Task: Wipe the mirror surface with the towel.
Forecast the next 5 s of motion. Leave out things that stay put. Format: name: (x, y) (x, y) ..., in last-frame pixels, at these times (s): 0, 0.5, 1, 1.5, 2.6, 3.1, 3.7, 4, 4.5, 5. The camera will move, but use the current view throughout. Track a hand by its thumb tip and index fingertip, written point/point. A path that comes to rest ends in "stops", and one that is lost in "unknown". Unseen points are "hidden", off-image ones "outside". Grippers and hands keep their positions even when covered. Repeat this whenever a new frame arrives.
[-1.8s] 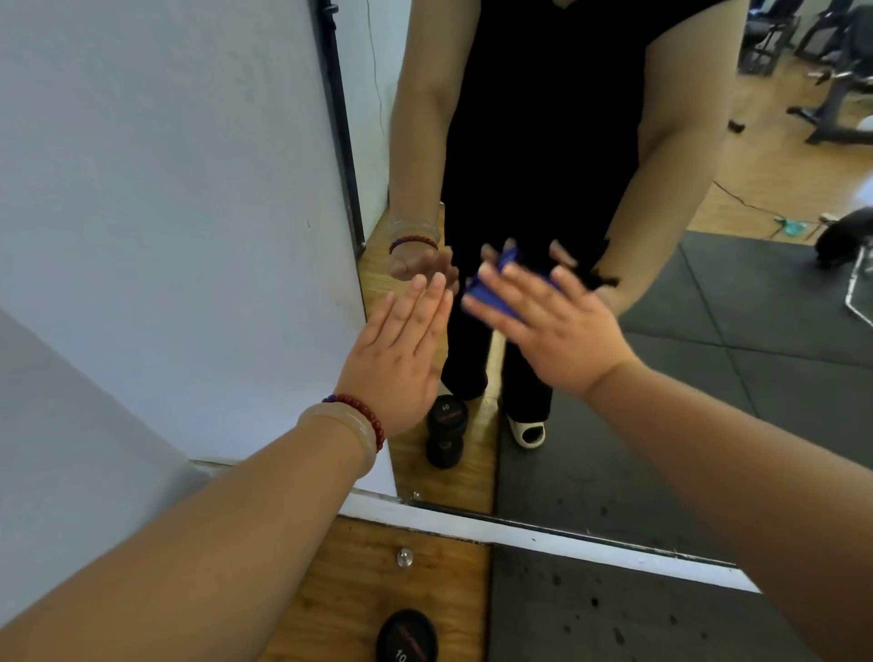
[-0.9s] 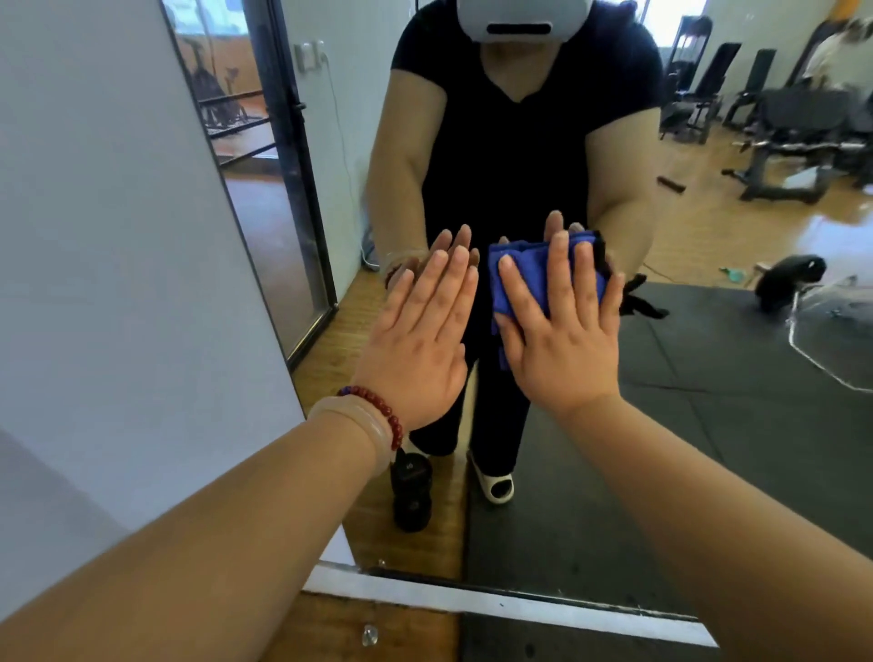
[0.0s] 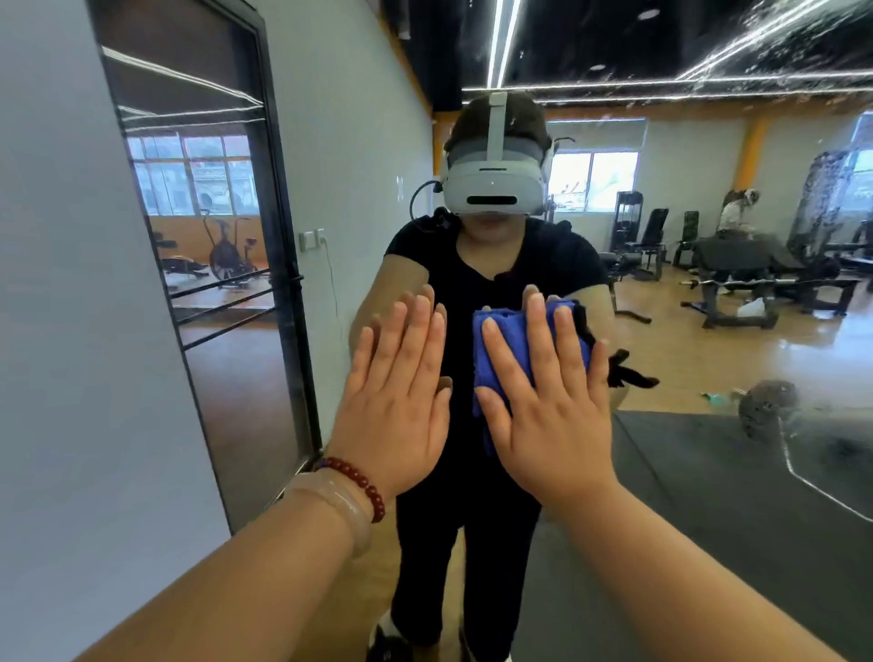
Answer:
blue folded towel with black trim: (532, 360) (525, 224) (529, 107) (531, 82) outside outside outside outside outside outside
left hand: (441, 383)/(433, 308) (489, 289)/(479, 216) (556, 126)/(541, 33) (594, 104)/outside outside outside outside outside outside outside
right hand: (484, 374)/(496, 311) (535, 214)/(551, 131) (634, 105)/(669, 21) (628, 99)/(664, 32) outside outside outside outside outside outside

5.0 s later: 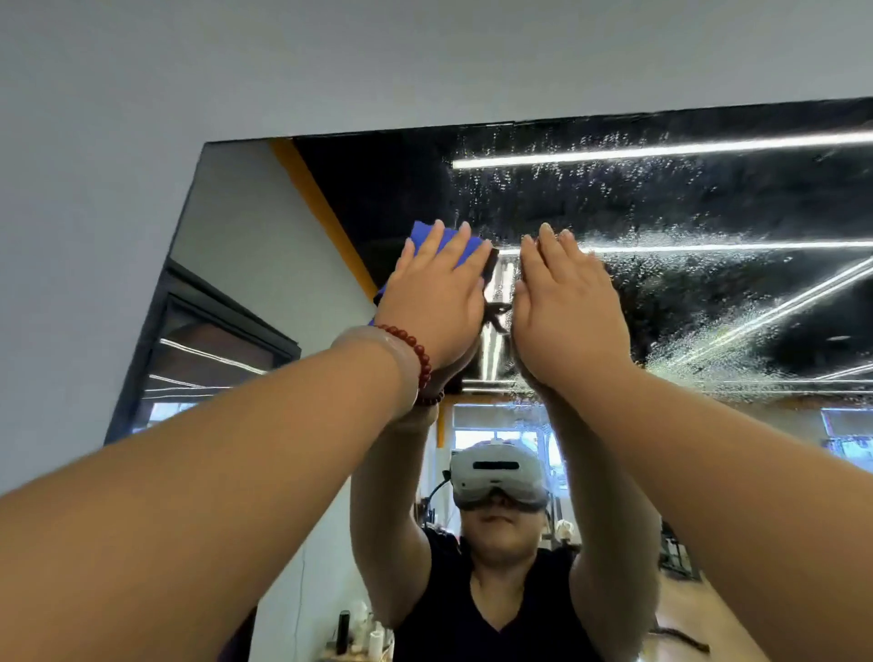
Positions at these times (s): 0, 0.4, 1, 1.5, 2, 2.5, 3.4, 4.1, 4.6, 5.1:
blue folded towel with black trim: (439, 273) (429, 252) (452, 251) (410, 236) (468, 227) (440, 207) (471, 191) (477, 170) (473, 154) (497, 168)
left hand: (472, 271)/(480, 229) (464, 239)/(460, 200) (494, 249)/(505, 209) (442, 220)/(439, 182) (508, 224)/(515, 185) (475, 196)/(476, 162) (509, 190)/(522, 155) (507, 166)/(522, 135) (518, 155)/(524, 119) (529, 170)/(545, 136)
right hand: (521, 279)/(531, 236) (523, 280)/(532, 231) (524, 280)/(529, 233) (521, 280)/(526, 235) (537, 233)/(545, 190) (537, 234)/(545, 189) (534, 234)/(542, 188) (533, 237)/(541, 191) stops

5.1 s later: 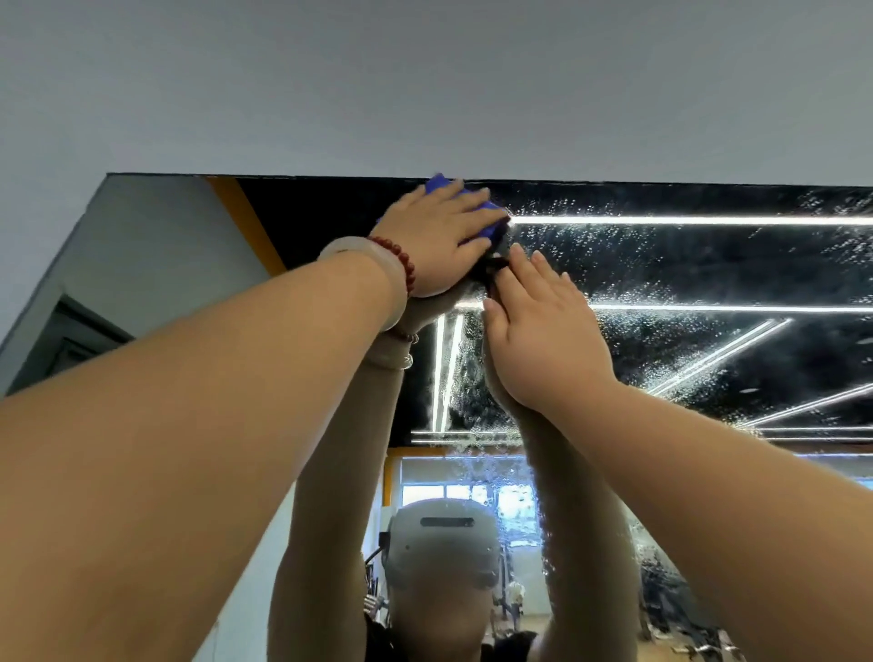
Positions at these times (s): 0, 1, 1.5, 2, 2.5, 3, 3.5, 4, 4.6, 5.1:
blue folded towel with black trim: (449, 222) (378, 267) (457, 322) (419, 305) (497, 327) (447, 282) (499, 296) (463, 274) (486, 246) (476, 218)
left hand: (483, 227)/(499, 193) (419, 254)/(412, 210) (505, 320)/(515, 269) (466, 287)/(451, 240) (555, 333)/(562, 280) (490, 274)/(481, 227) (551, 302)/(556, 252) (518, 270)/(511, 222) (534, 246)/(532, 204) (522, 217)/(519, 176)
right hand: (488, 295)/(496, 255) (492, 298)/(507, 245) (574, 333)/(586, 276) (573, 335)/(583, 277) (578, 336)/(583, 279) (579, 336)/(588, 279) (578, 335)/(589, 278) (575, 335)/(587, 276) (586, 278)/(604, 219) (585, 274)/(601, 222)

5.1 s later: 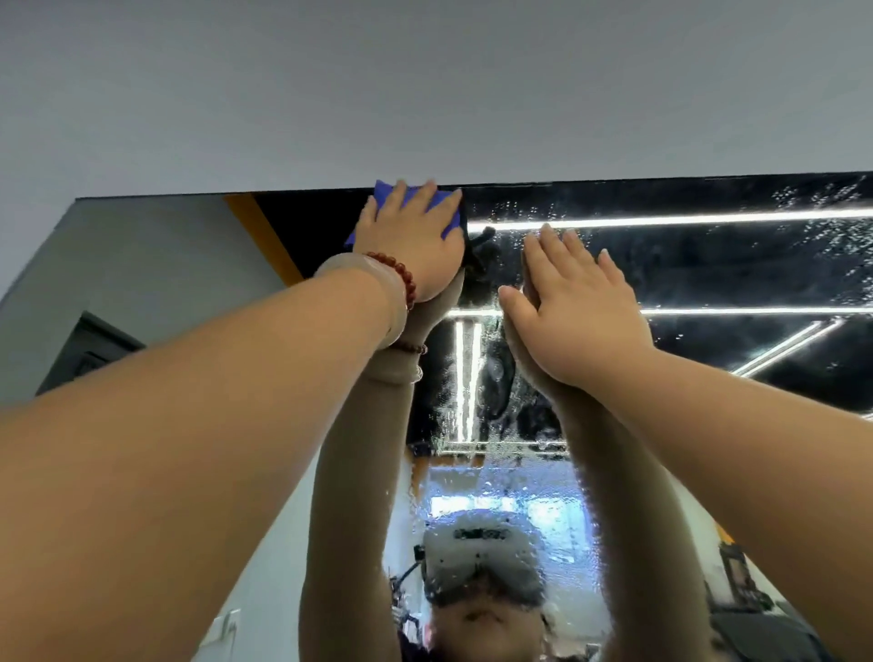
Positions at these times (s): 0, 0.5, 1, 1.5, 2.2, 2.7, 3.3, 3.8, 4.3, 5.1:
blue folded towel with black trim: (411, 225) (462, 220) (460, 243) (391, 240) (365, 276) (410, 291) (409, 297) (455, 333) (405, 332) (368, 370)
left hand: (453, 223)/(455, 182) (505, 224)/(516, 185) (504, 248)/(515, 205) (427, 237)/(430, 194) (407, 264)/(399, 220) (456, 282)/(450, 229) (456, 292)/(457, 241) (509, 338)/(512, 277) (453, 334)/(453, 278) (419, 364)/(409, 305)
right hand: (507, 279)/(531, 224) (505, 282)/(529, 227) (508, 281)/(532, 225) (504, 289)/(530, 229) (502, 291)/(528, 231) (509, 294)/(531, 235) (533, 345)/(541, 288) (548, 375)/(551, 314) (550, 368)/(554, 308) (545, 408)/(548, 338)

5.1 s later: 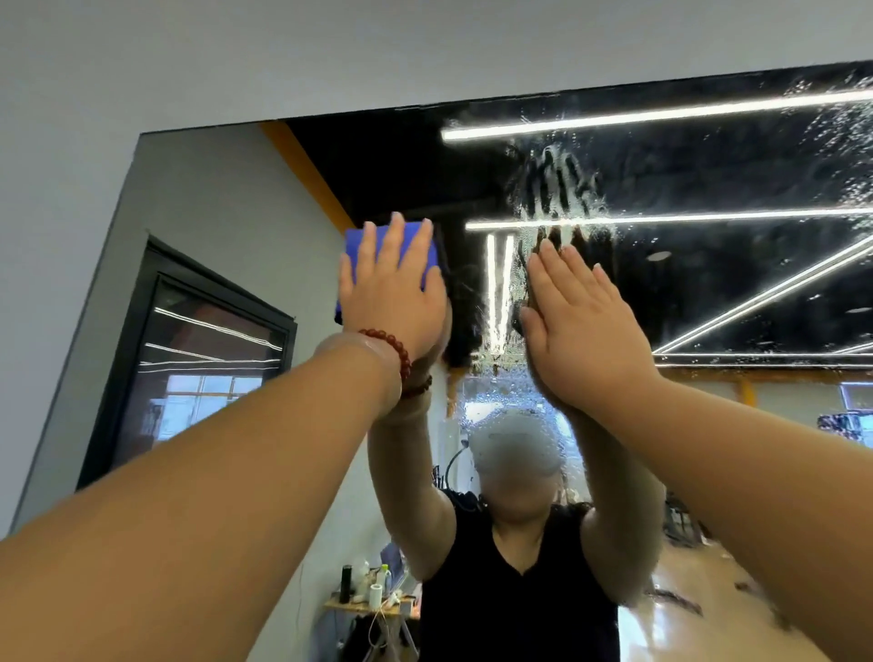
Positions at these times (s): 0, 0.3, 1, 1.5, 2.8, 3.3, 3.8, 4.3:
blue folded towel with black trim: (390, 274) (439, 318) (413, 332) (442, 365) (398, 415) (399, 424) (400, 432) (392, 470)
left hand: (430, 269)/(421, 221) (486, 326)/(494, 270) (457, 324)/(447, 269) (485, 368)/(488, 312) (438, 430)/(442, 371) (447, 424)/(436, 364) (443, 428)/(425, 367) (437, 460)/(417, 395)
right hand: (524, 299)/(533, 245) (520, 351)/(529, 297) (521, 352)/(533, 297) (520, 350)/(531, 299) (525, 472)/(529, 406) (527, 473)/(530, 407) (528, 487)/(532, 420) (527, 558)/(535, 485)

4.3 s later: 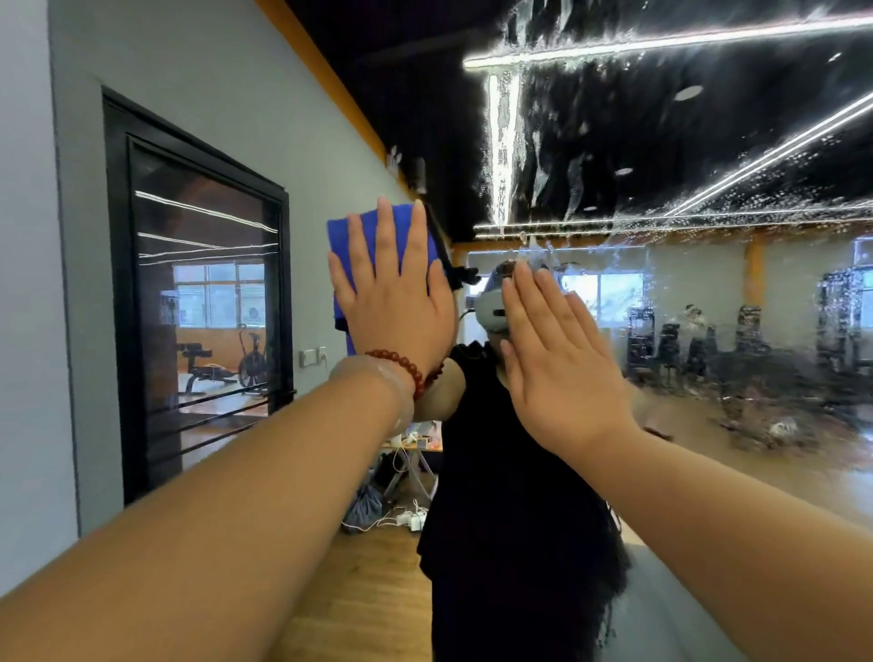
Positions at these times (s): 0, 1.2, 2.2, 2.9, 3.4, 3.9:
blue folded towel with black trim: (386, 270) (413, 393) (388, 465) (373, 438) (311, 439) (310, 451)
left hand: (427, 260)/(404, 199) (460, 409)/(463, 346) (432, 490)/(434, 426) (416, 455)/(412, 391) (359, 443)/(334, 385) (354, 453)/(324, 399)
right hand: (507, 333)/(517, 274) (492, 385)/(493, 322) (473, 430)/(486, 370) (449, 448)/(462, 387) (416, 451)/(436, 394) (415, 452)/(435, 396)

